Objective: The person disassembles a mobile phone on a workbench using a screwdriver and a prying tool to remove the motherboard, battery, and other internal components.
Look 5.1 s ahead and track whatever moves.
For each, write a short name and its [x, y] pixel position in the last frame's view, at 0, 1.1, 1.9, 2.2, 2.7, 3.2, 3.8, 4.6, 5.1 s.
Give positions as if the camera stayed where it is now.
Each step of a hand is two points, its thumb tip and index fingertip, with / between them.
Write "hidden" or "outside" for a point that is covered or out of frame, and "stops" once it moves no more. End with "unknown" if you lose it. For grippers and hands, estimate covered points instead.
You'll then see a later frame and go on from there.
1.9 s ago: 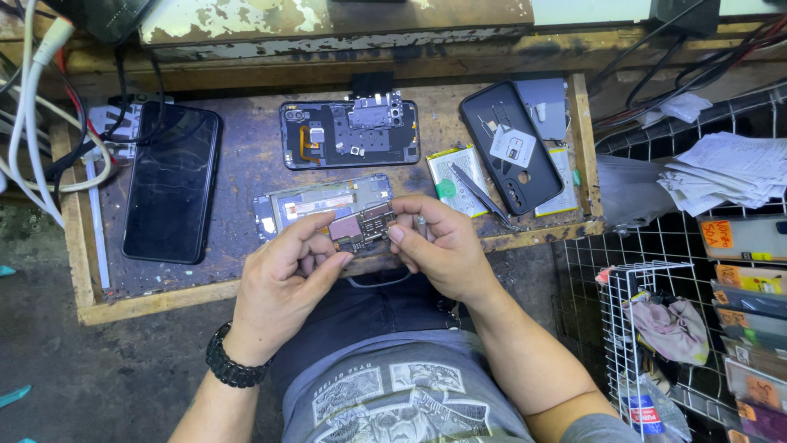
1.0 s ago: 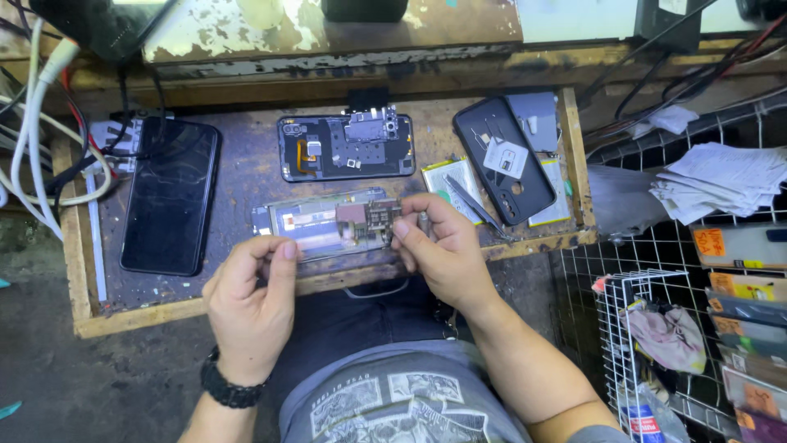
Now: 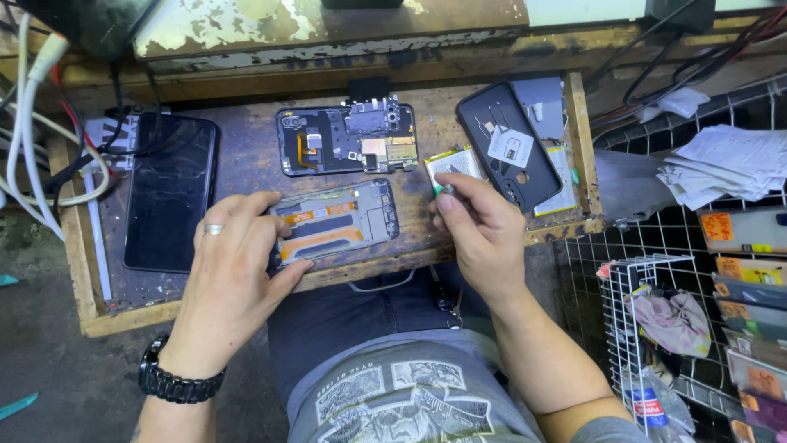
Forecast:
phone midframe with orange flex cables: [333, 223] [364, 261] [366, 256] [367, 261] [365, 265] [367, 267] [381, 264] [391, 258] [394, 258]
silver precision screwdriver: [444, 191] [431, 232] [439, 223] [427, 228] [413, 225] [413, 222] [412, 223] [467, 216] [455, 229]
left hand: [302, 267]/[282, 229] [333, 295]/[326, 298] [345, 301]/[308, 290] [345, 305]/[306, 275] [344, 310]/[310, 273] [345, 306]/[314, 270] [379, 259]/[374, 231] [386, 224]/[379, 226] [384, 221]/[381, 223]
right hand: [441, 200]/[438, 177] [415, 242]/[413, 214] [416, 231]/[415, 201] [409, 241]/[406, 216] [396, 231]/[399, 221] [396, 228]/[400, 220] [396, 229]/[399, 216] [457, 223]/[455, 209] [457, 235]/[484, 215]

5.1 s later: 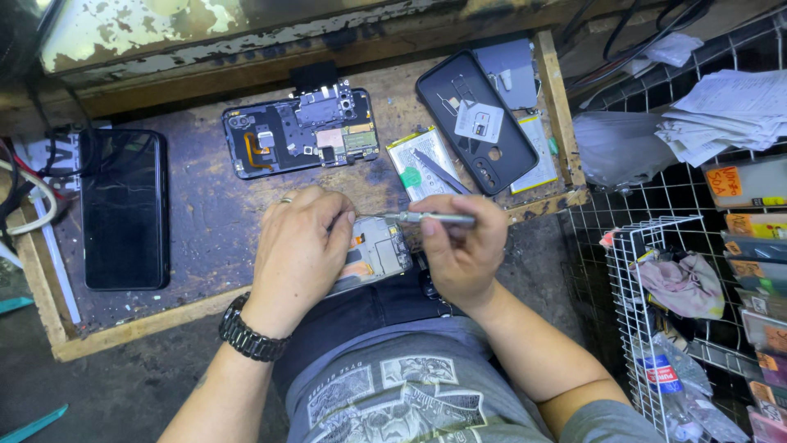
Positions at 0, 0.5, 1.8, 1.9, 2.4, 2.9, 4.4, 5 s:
silver precision screwdriver: [424, 218] [404, 225] [441, 157] stops
black tweezers: [441, 174] [441, 174] [441, 174] [441, 174] [428, 186] [415, 190] [412, 197] [435, 192]
right hand: [428, 224]/[456, 200] [410, 233]/[430, 219] [438, 188]/[442, 175] [441, 194]/[443, 170] [446, 197]/[451, 184] [425, 196]/[434, 180] [423, 202]/[437, 185] [446, 195]/[464, 170]

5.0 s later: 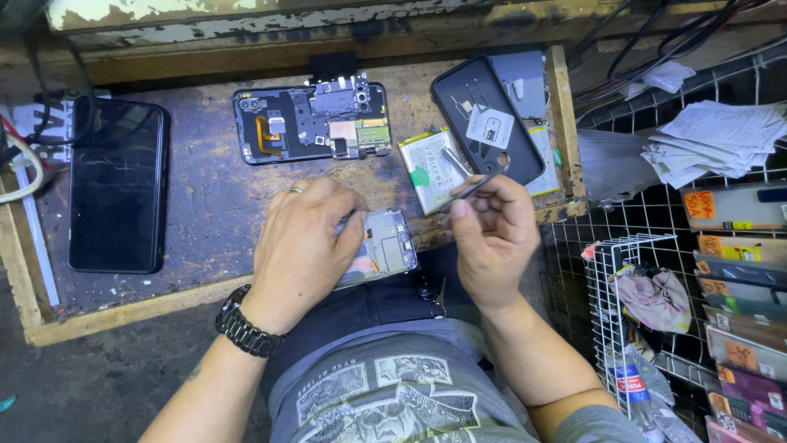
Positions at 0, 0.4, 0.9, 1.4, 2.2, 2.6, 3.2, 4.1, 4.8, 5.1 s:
phone midframe with orange flex cables: [373, 249] [370, 249] [362, 251] [337, 255] [330, 261] [329, 230] [329, 212] [293, 227] [287, 224] [281, 228]
silver precision screwdriver: [456, 164] [456, 164] [456, 164] [456, 164] [456, 164] [456, 164] [447, 162] [283, 203] [270, 183] [276, 203]
black tweezers: [460, 194] [441, 183] [445, 193] stops
left hand: [362, 216]/[359, 214] [361, 213]/[357, 213] [356, 216]/[352, 212] [302, 310]/[289, 228] [317, 322]/[237, 217] [306, 276]/[257, 177] [303, 260]/[259, 165] [291, 261]/[221, 178] stops
right hand: [458, 198]/[477, 175] [445, 200]/[452, 170] [399, 277]/[396, 252] [401, 274]/[398, 251] [399, 265]/[394, 249] [403, 250]/[393, 233] [462, 186]/[458, 166] [296, 217]/[291, 177] [284, 191]/[271, 165] [264, 198]/[244, 175]

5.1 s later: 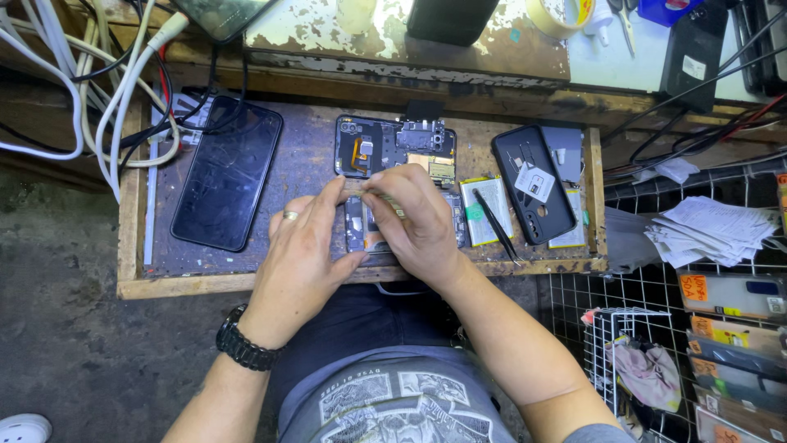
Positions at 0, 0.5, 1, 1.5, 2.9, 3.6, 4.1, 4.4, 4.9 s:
silver precision screwdriver: [389, 201] [375, 171] [379, 177] [372, 165] [364, 169] [369, 174] stops
right hand: [366, 198]/[376, 175] [380, 183]/[380, 148] [368, 189]/[380, 158] [374, 178]/[369, 144] [369, 190]/[366, 152] [376, 190]/[371, 157] [378, 195]/[365, 155] [372, 195]/[364, 156] [375, 194]/[373, 153]

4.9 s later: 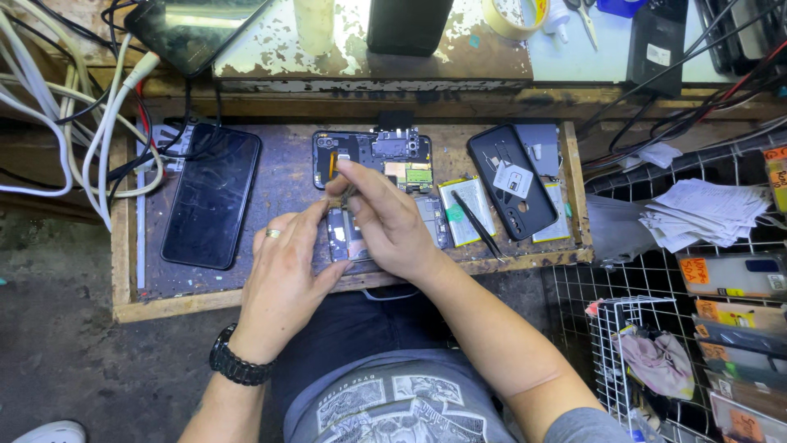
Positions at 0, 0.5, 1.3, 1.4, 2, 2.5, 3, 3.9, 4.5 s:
silver precision screwdriver: [344, 188] [345, 191] [355, 193] [355, 193] [374, 189] [389, 174] [392, 175] [394, 179] [403, 173]
left hand: [346, 266]/[321, 200] [345, 266]/[320, 200] [348, 262]/[321, 203] [348, 260]/[321, 203] [345, 265]/[320, 203] [336, 219]/[338, 206] [339, 217]/[332, 211] [338, 210]/[327, 209] [341, 205]/[329, 211]
right hand: [350, 204]/[340, 166] [353, 209]/[345, 168] [356, 204]/[356, 162] [353, 204]/[352, 163] [366, 202]/[382, 158] [375, 190]/[403, 141] [378, 189]/[408, 141] [384, 190]/[412, 142] [390, 188]/[418, 139]

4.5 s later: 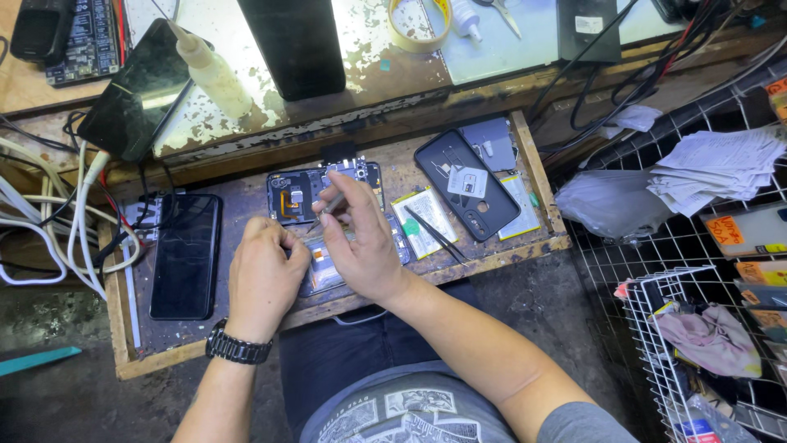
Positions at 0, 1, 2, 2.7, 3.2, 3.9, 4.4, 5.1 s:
phone midframe with orange flex cables: [325, 265] [330, 262] [324, 266] [324, 266] [303, 274] [299, 276] [381, 237] [375, 235]
silver precision screwdriver: [331, 206] [345, 195] [346, 195] [323, 213] [282, 239] [281, 238] hidden hidden
left hand: [300, 243]/[292, 250] [295, 248]/[287, 248] [264, 236]/[260, 236] [266, 258]/[263, 247] [304, 303]/[269, 267] [302, 301]/[267, 266] [322, 276]/[295, 239] [300, 260]/[270, 237]
right hand: [327, 220]/[331, 173] [334, 212]/[345, 162] [334, 213]/[346, 162] [320, 230]/[329, 179] [288, 251]/[278, 218] [287, 247]/[275, 214] [282, 257]/[260, 232] [289, 250]/[269, 229]

